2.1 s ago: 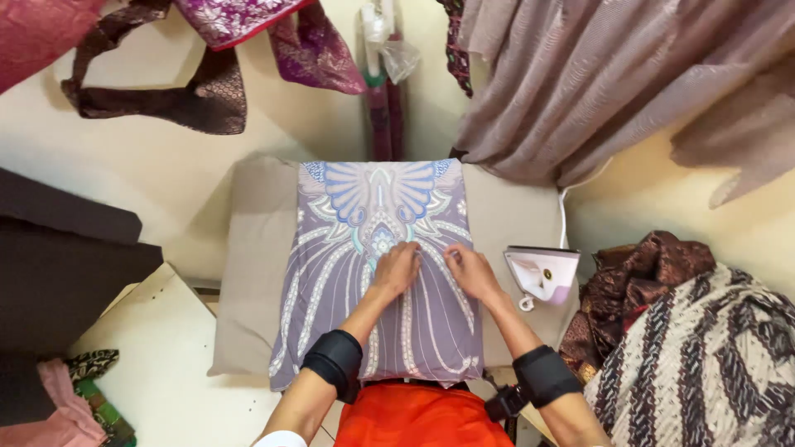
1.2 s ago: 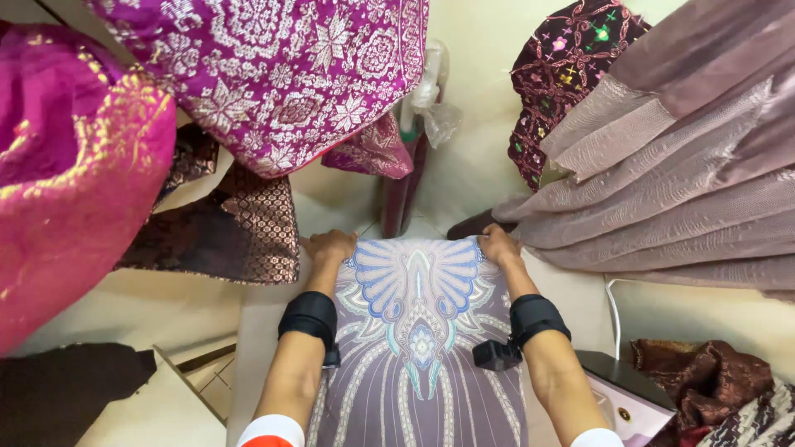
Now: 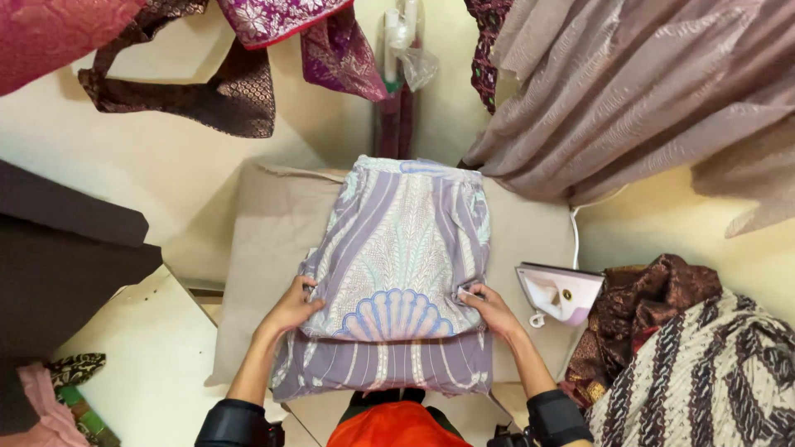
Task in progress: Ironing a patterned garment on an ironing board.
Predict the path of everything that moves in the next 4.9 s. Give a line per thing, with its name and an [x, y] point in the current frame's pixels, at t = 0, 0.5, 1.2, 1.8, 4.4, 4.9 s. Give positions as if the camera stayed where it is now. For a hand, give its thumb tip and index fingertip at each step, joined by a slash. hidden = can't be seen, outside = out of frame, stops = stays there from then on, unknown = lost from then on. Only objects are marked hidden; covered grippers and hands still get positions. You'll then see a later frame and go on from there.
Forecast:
purple patterned batik skirt: [395, 279] [404, 269] [407, 264] [408, 261] hidden outside
left hand: [326, 301]/[319, 283] [358, 221]/[336, 205] [368, 175]/[364, 175] [368, 161]/[368, 156] unknown
right hand: [473, 287]/[466, 285] [470, 227]/[488, 213] [466, 177]/[469, 177] [471, 173]/[470, 162] unknown

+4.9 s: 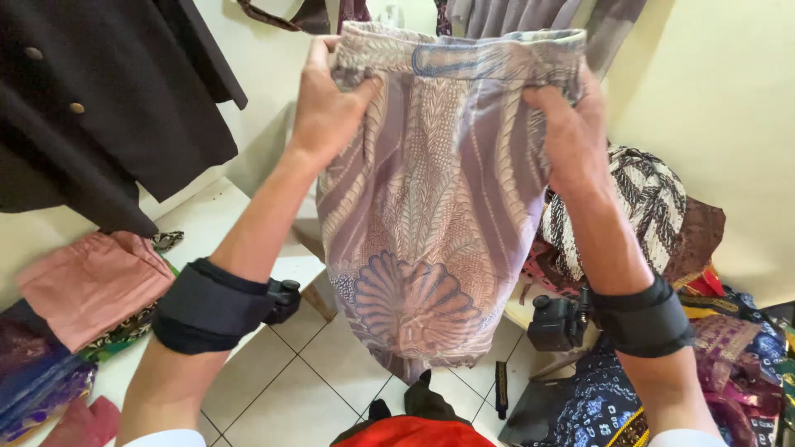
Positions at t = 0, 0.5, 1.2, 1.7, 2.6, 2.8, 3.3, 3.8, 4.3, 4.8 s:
purple patterned batik skirt: [437, 192] [431, 189] [425, 175] [420, 209] [414, 185] [400, 162] [405, 165] [418, 143] [426, 108] [405, 114]
left hand: [380, 77]/[358, 47] [445, 106]/[428, 72] [434, 105]/[429, 72] [420, 129]/[442, 125] [396, 102]/[403, 96] [331, 70]/[333, 69] [313, 58]/[297, 55] [329, 28]/[306, 26] outside [353, 11]/[344, 11]
right hand: [533, 87]/[531, 64] [465, 132]/[471, 109] [504, 135]/[480, 116] [487, 112]/[473, 84] [498, 95]/[498, 85] [544, 65]/[560, 38] [540, 77]/[539, 69] [567, 38]/[559, 39] outside [473, 19]/[476, 21]

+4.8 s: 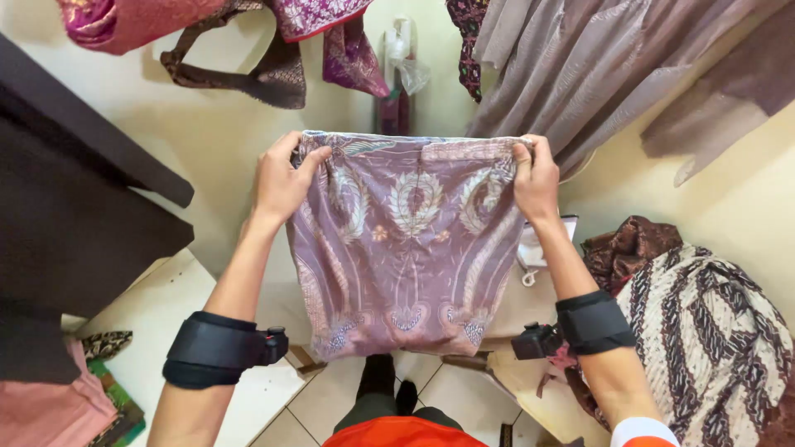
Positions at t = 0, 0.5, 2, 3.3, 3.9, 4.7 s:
purple patterned batik skirt: [407, 242] [404, 246] [394, 245] [400, 258] stops
white and lilac iron: [537, 245] [537, 245] [537, 245] [478, 274] [469, 216] [472, 218]
left hand: [330, 152]/[316, 146] [348, 137]/[337, 137] [462, 231]/[462, 225] [417, 267]/[417, 244] [412, 269]/[412, 226] [410, 268]/[409, 226]
right hand: [519, 144]/[523, 141] [466, 137]/[472, 137] [490, 270]/[483, 266] [477, 259]/[488, 262] [470, 193]/[485, 198] [477, 199]/[489, 185]

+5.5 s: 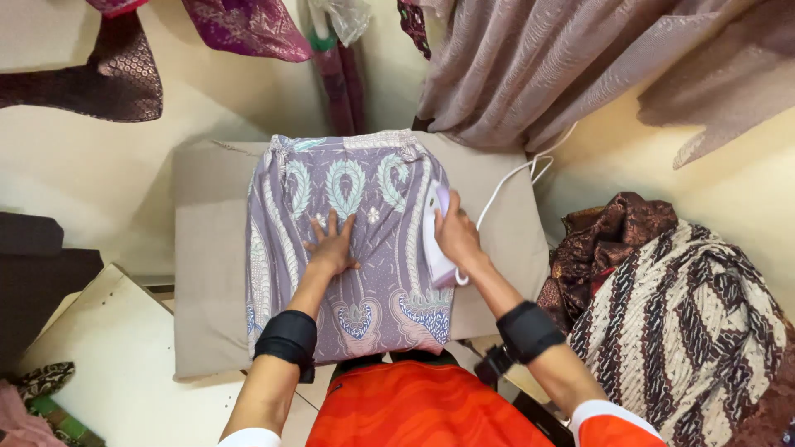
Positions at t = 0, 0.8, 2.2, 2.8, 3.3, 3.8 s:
white and lilac iron: [439, 236] [399, 235] [346, 196] [373, 205] [328, 204] [337, 227]
left hand: [357, 269]/[353, 214] [352, 265]/[344, 215] [324, 261]/[319, 206] [314, 256]/[302, 207] [305, 261]/[289, 210] [305, 261]/[289, 209]
right hand: [438, 214]/[454, 193] [391, 210]/[404, 184] [342, 175]/[355, 153] [368, 182]/[383, 161] [324, 181]/[336, 159] [331, 202]/[342, 176]

